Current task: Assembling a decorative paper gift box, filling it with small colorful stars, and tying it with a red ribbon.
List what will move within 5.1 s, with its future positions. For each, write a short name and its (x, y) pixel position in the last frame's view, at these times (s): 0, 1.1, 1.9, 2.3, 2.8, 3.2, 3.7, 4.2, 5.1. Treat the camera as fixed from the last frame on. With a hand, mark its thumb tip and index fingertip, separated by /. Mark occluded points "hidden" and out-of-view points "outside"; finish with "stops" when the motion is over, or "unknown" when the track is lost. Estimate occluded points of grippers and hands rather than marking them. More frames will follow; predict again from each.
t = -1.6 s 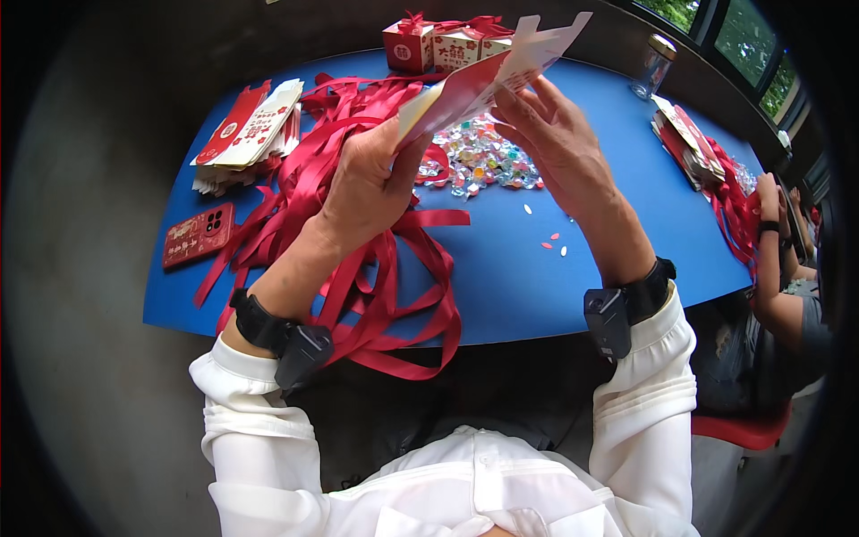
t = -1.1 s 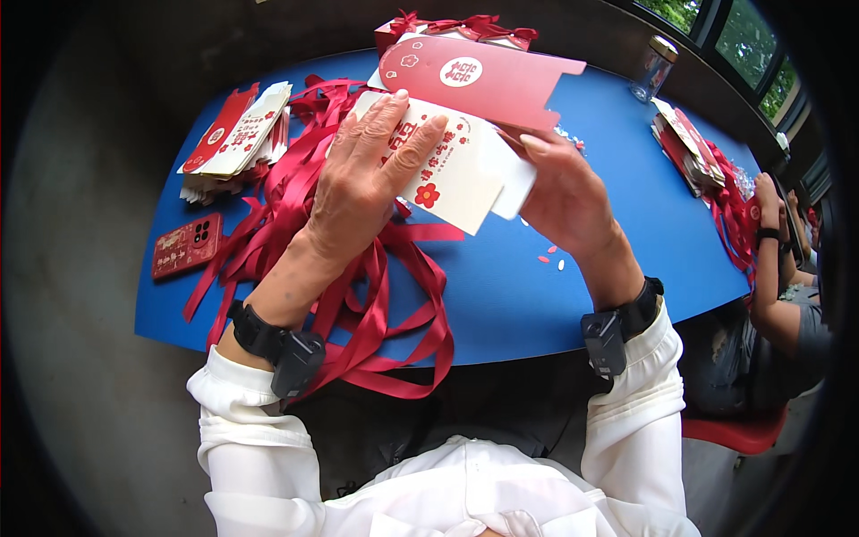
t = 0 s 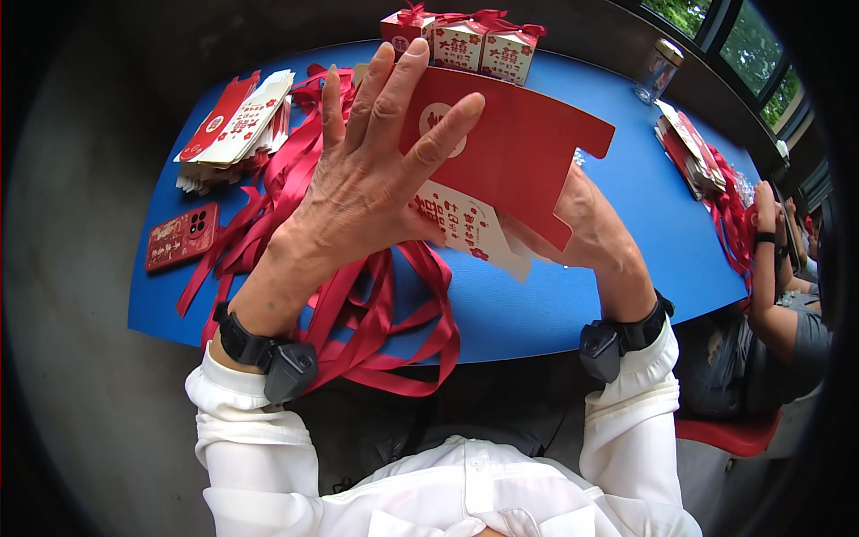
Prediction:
red and cream paper gift box: (490, 161) (496, 135) (530, 122) (546, 205) (518, 262) (478, 254) (473, 210) (482, 202) (524, 217)
left hand: (448, 236)/(471, 89) (393, 147)/(395, 130) (461, 203)/(460, 146) (481, 336)/(508, 131) (465, 313)/(504, 154) (444, 256)/(493, 173) (384, 188)/(416, 109) (416, 210)/(437, 141) (471, 283)/(437, 215)
right hand: (490, 212)/(485, 166) (544, 106)/(630, 96) (536, 178)/(549, 142) (560, 289)/(561, 225) (511, 296)/(503, 269) (475, 260)/(469, 258) (486, 274)/(531, 241) (524, 229)/(519, 210) (591, 229)/(597, 212)

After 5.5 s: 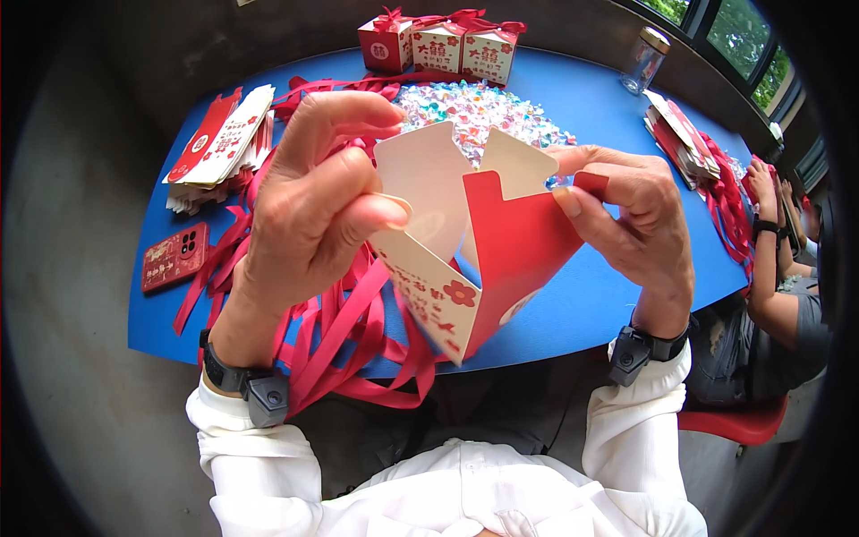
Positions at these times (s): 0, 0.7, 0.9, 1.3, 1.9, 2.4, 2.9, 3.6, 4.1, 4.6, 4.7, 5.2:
red and cream paper gift box: (476, 242) (476, 251) (482, 252) (494, 253) (484, 239) (475, 221) (476, 205) (482, 205) (477, 209) (468, 215) stops
left hand: (423, 249)/(369, 196) (432, 290)/(383, 218) (454, 286)/(412, 176) (481, 363)/(498, 182) (484, 338)/(476, 231) (467, 293)/(445, 202) (471, 304)/(442, 219) (472, 290)/(453, 207) (466, 281)/(449, 208) (451, 261)/(431, 212) stops
right hand: (548, 208)/(572, 212) (531, 230)/(546, 212) (519, 235)/(564, 222) (520, 222)/(560, 217) (516, 212)/(531, 180) (526, 166)/(504, 88) (535, 164)/(510, 124) (529, 255)/(490, 153) (511, 268)/(480, 180) (493, 284)/(479, 203) (491, 285)/(479, 207) (488, 289)/(475, 208)

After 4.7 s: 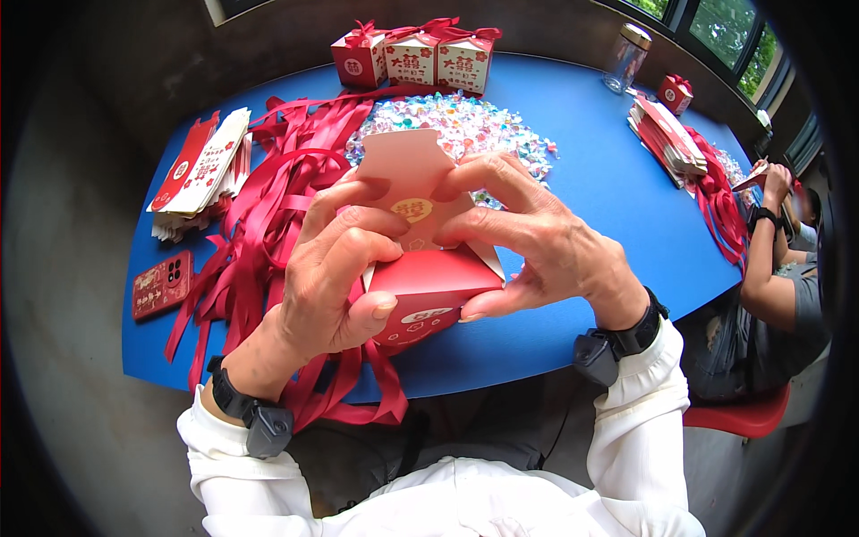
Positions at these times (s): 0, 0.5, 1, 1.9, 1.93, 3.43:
red and cream paper gift box: (427, 251) (426, 252) (416, 252) (412, 266) (410, 268) (419, 264)
left hand: (404, 298)/(389, 247) (396, 303)/(389, 245) (371, 292)/(376, 223) (392, 287)/(373, 240) (392, 289)/(374, 243) (419, 325)/(403, 183)
right hand: (457, 317)/(439, 238) (454, 321)/(435, 239) (442, 317)/(430, 232) (445, 312)/(409, 230) (447, 318)/(410, 232) (446, 337)/(406, 184)

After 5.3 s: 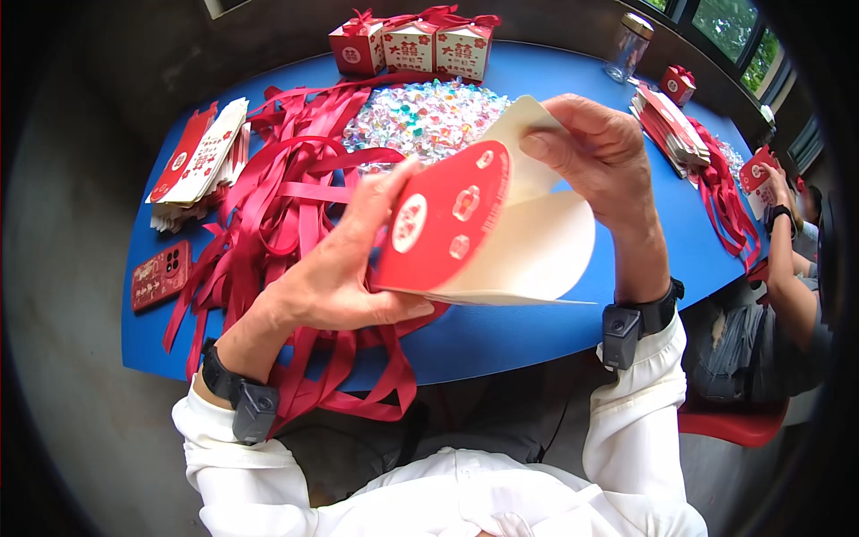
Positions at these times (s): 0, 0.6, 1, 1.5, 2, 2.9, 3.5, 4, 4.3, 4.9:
red and cream paper gift box: (476, 222) (442, 214) (444, 205) (412, 210) (416, 218) (420, 219) (430, 220) (432, 220) (432, 222) (437, 207)
left hand: (425, 315)/(414, 157) (419, 307)/(430, 211) (432, 285)/(398, 152) (391, 257)/(391, 169) (374, 264)/(384, 184) (383, 271)/(387, 175) (397, 272)/(389, 153) (397, 275)/(386, 147) (399, 275)/(387, 147) (436, 306)/(407, 155)
right hand: (524, 145)/(516, 118) (520, 138)/(480, 105) (481, 165)/(469, 141) (492, 188)/(475, 146) (487, 203)/(486, 184) (502, 201)/(498, 197) (521, 206)/(492, 207) (539, 206)/(467, 178) (533, 197)/(462, 184) (418, 280)/(423, 204)

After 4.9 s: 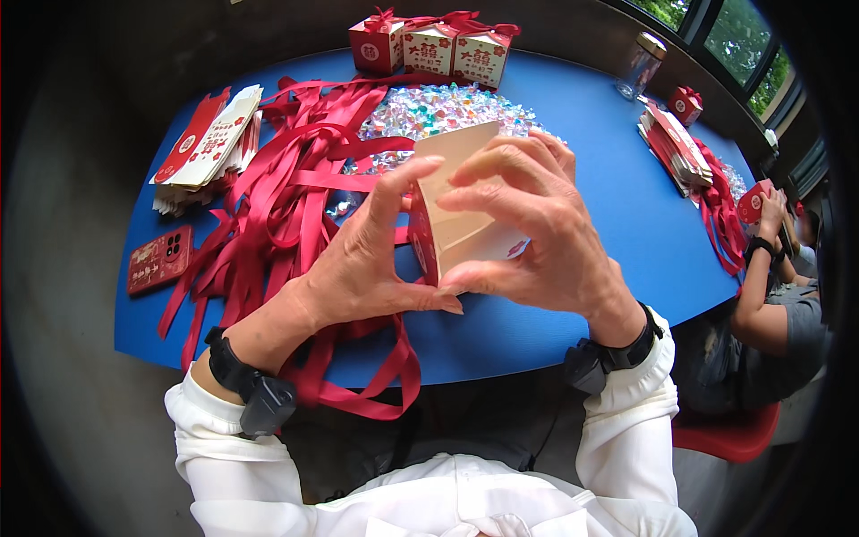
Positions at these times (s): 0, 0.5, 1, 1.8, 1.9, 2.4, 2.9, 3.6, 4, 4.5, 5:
left hand: (452, 307)/(439, 154) (457, 286)/(437, 158) (451, 277)/(440, 164) (426, 245)/(423, 233) (426, 244)/(424, 234) (425, 265)/(403, 256) (458, 273)/(437, 173) (412, 265)/(440, 182) (416, 262)/(434, 178) (414, 262)/(434, 179) (417, 269)/(441, 185)
right hand: (440, 279)/(450, 205) (441, 258)/(455, 235) (446, 243)/(449, 228) (450, 244)/(451, 239) (452, 245)/(453, 240) (463, 231)/(468, 229) (434, 258)/(443, 222) (555, 132)/(547, 127) (504, 208)/(495, 176) (496, 187)/(499, 169) (482, 184)/(470, 145)

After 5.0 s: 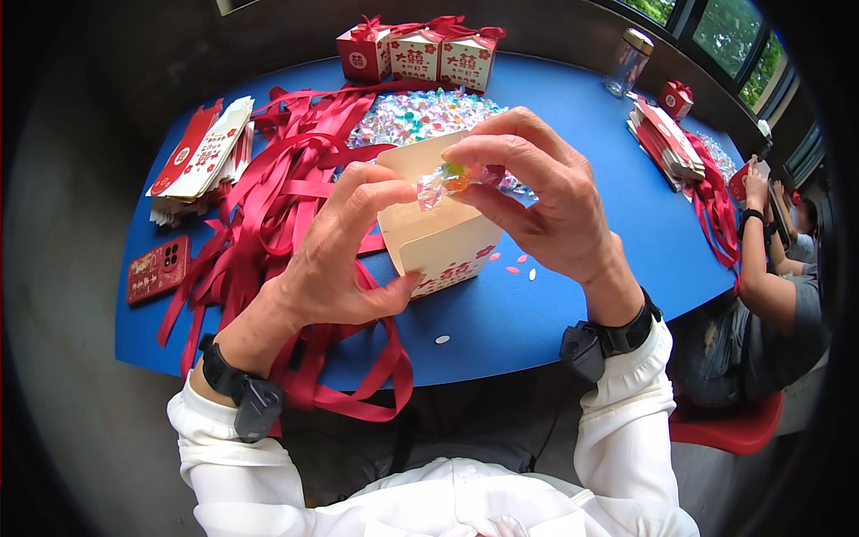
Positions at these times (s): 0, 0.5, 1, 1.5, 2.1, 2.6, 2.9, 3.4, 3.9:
small bunch of colorful wrapped candies: (456, 181) (435, 188) (429, 221) (438, 220) (439, 226) (440, 232) (435, 246) (444, 243) hidden
pink wrapped candy: (535, 224) (535, 224) (535, 224) (535, 224) (535, 224) (533, 211) (514, 173) hidden hidden
left hand: (402, 272)/(419, 190) (402, 271)/(419, 190) (404, 258)/(416, 183) (404, 262)/(405, 180) (401, 260)/(401, 176) (406, 273)/(403, 185) (412, 297)/(403, 192) (417, 290)/(414, 190) (411, 281)/(412, 184)
right hand: (459, 187)/(444, 150) (467, 174)/(450, 156) (517, 204)/(509, 196) (374, 377)/(342, 367) (540, 171)/(534, 165) (533, 202)/(533, 197) (507, 174)/(513, 170) (506, 188)/(504, 178) (492, 252)/(497, 241)

